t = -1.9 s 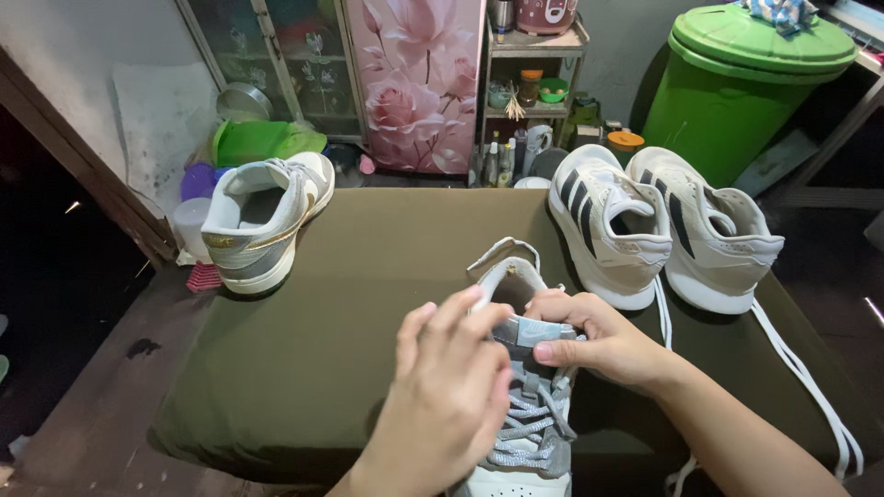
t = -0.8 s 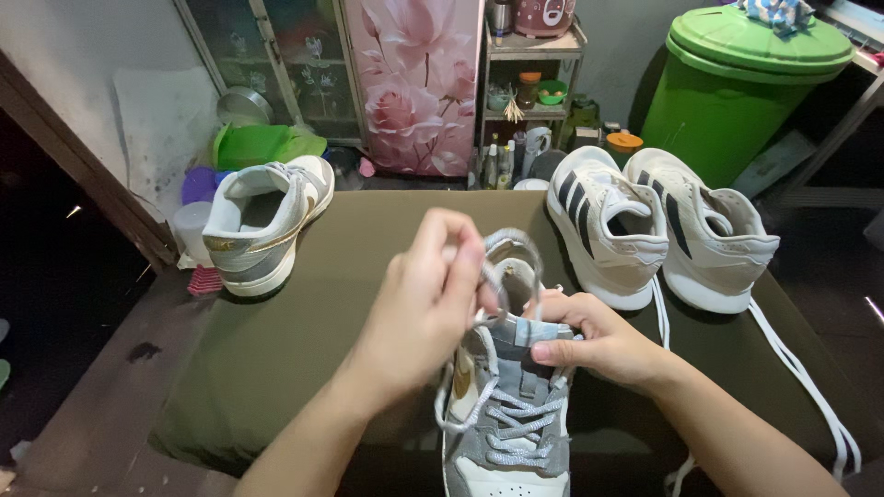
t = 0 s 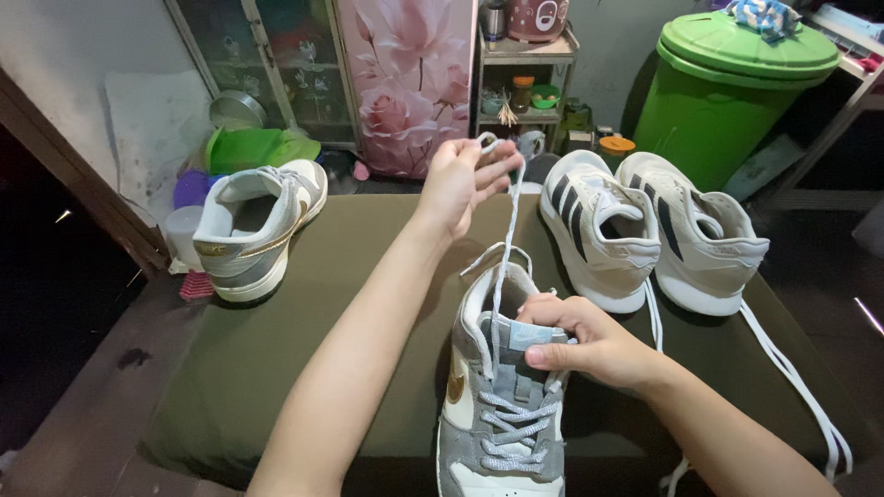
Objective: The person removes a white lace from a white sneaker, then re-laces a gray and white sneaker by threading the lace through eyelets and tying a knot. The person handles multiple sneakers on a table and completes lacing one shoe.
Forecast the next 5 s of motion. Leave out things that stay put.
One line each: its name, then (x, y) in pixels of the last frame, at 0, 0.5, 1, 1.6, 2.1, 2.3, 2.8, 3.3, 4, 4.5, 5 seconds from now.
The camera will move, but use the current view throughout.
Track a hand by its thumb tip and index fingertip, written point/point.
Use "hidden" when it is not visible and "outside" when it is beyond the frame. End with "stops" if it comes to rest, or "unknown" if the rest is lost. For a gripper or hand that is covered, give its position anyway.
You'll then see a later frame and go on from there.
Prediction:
gray and white sneaker: (504, 396) (503, 396) (500, 395) (497, 418) (480, 431) (480, 430) (488, 426) (491, 425) (489, 425) (492, 421) (488, 417)
light gray shoelace: (501, 283) (494, 316) (449, 415) (449, 415) (426, 420) (430, 421) (461, 437) (461, 447) (463, 435) (490, 447) (415, 445)
left hand: (472, 141)/(481, 145) (491, 211)/(485, 215) (497, 320)/(484, 303) (479, 398)/(471, 347) (478, 393)/(477, 366) (478, 392)/(477, 366) (477, 391)/(482, 368) (475, 394)/(479, 368) (473, 394)/(478, 370) (473, 388)/(474, 365) (473, 387)/(474, 365)
right hand: (529, 363)/(517, 354) (529, 365)/(519, 357) (526, 366)/(513, 348) (522, 379)/(526, 338) (492, 425)/(503, 407) (496, 425)/(505, 413) (519, 451)/(526, 450) (536, 466)/(536, 449) (522, 431)/(522, 432) (625, 449)/(591, 446) (463, 451)/(479, 419)

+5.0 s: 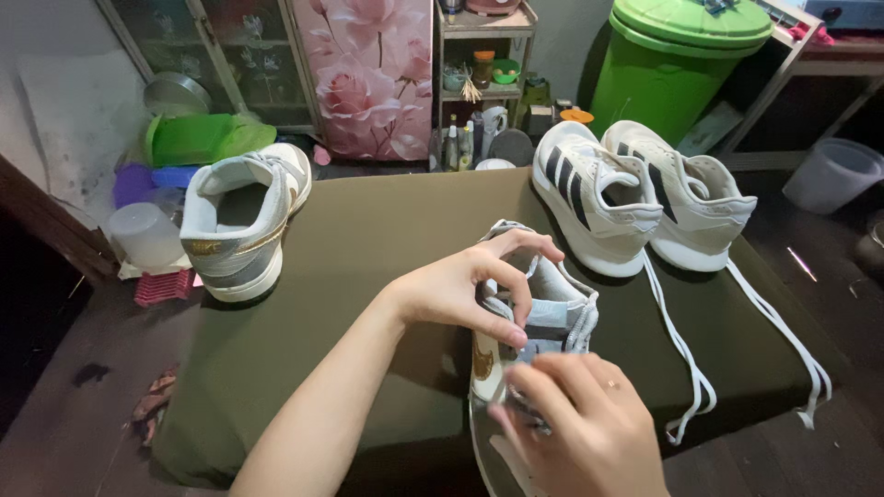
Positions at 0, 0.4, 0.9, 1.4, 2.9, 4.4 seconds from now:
light gray shoelace: (522, 398) (543, 376) (567, 385) (576, 378) (575, 388) (555, 391)
right hand: (508, 413)/(523, 381) (539, 378)/(540, 364) (633, 379)/(615, 392) (616, 383)/(623, 357) (660, 363)/(652, 361) (606, 387)/(594, 356)

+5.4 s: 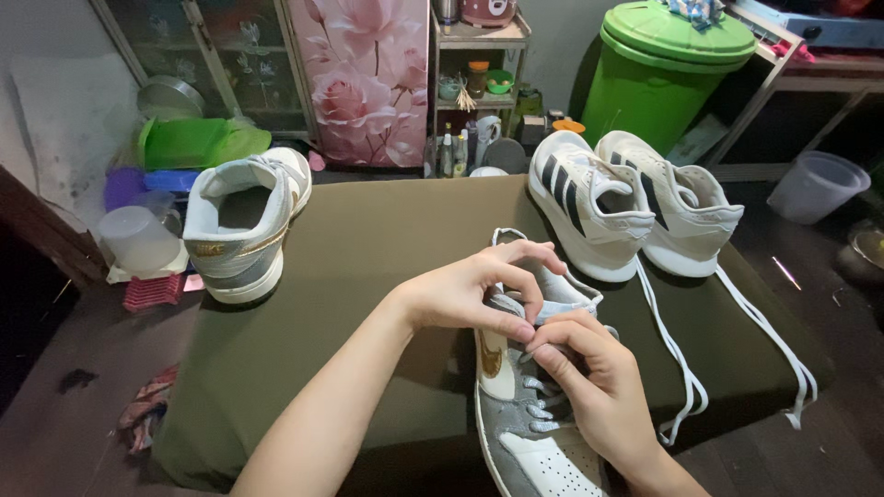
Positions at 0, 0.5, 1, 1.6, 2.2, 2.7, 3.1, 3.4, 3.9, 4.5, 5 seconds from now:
gray and white sneaker: (528, 384) (535, 387) (537, 383) (543, 383) (543, 383) (543, 383) (543, 383) (542, 381) (541, 359) (545, 364) (547, 375)
light gray shoelace: (530, 359) (531, 348) (538, 296) (596, 265) (553, 219) (528, 280) (554, 327) (551, 357) (555, 335) (570, 373) (577, 377)
left hand: (525, 345)/(523, 326) (524, 346)/(526, 325) (531, 298)/(543, 260) (417, 172)/(424, 180) (363, 165)/(370, 165) (456, 221)/(448, 214) (453, 219)/(447, 195) (528, 283)/(538, 273) (578, 383)/(566, 369) (552, 383)/(546, 386) (587, 406)/(565, 388)
right hand: (539, 352)/(532, 349) (554, 325)/(541, 314) (544, 277)/(542, 262) (634, 295)/(607, 304) (595, 258)/(572, 263) (508, 211)/(513, 193) (555, 293)/(550, 280) (567, 340)/(564, 294) (579, 347)/(577, 327) (577, 339)/(575, 326) (572, 345)/(575, 327)

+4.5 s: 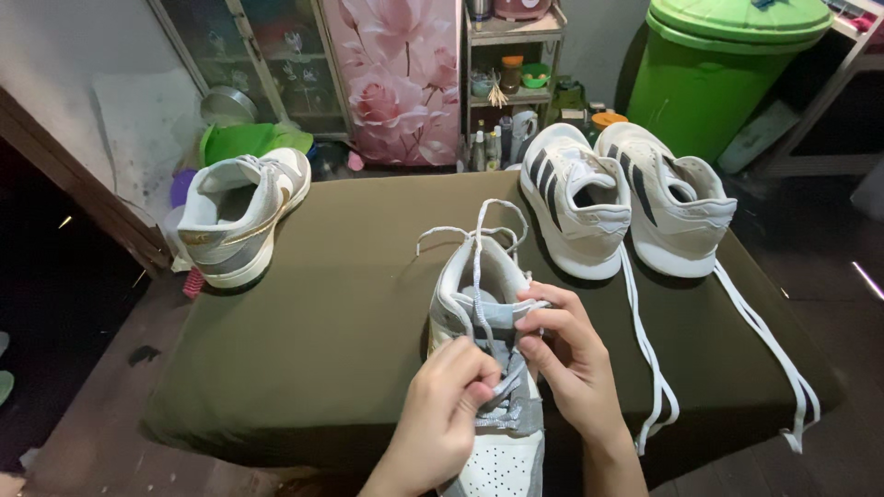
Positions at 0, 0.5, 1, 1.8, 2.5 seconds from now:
gray and white sneaker: (490, 366) (490, 377) (493, 379) (489, 387) (487, 387)
light gray shoelace: (504, 376) (496, 379) (499, 371) (484, 395) (499, 388)
left hand: (485, 385)/(479, 388) (504, 411)/(485, 390) (518, 377)/(504, 372) (465, 388)/(453, 376) (495, 380)/(486, 375)
right hand: (525, 342)/(523, 328) (518, 347)/(520, 329) (524, 344)/(521, 325) (526, 348)/(526, 319) (520, 379)/(514, 344)

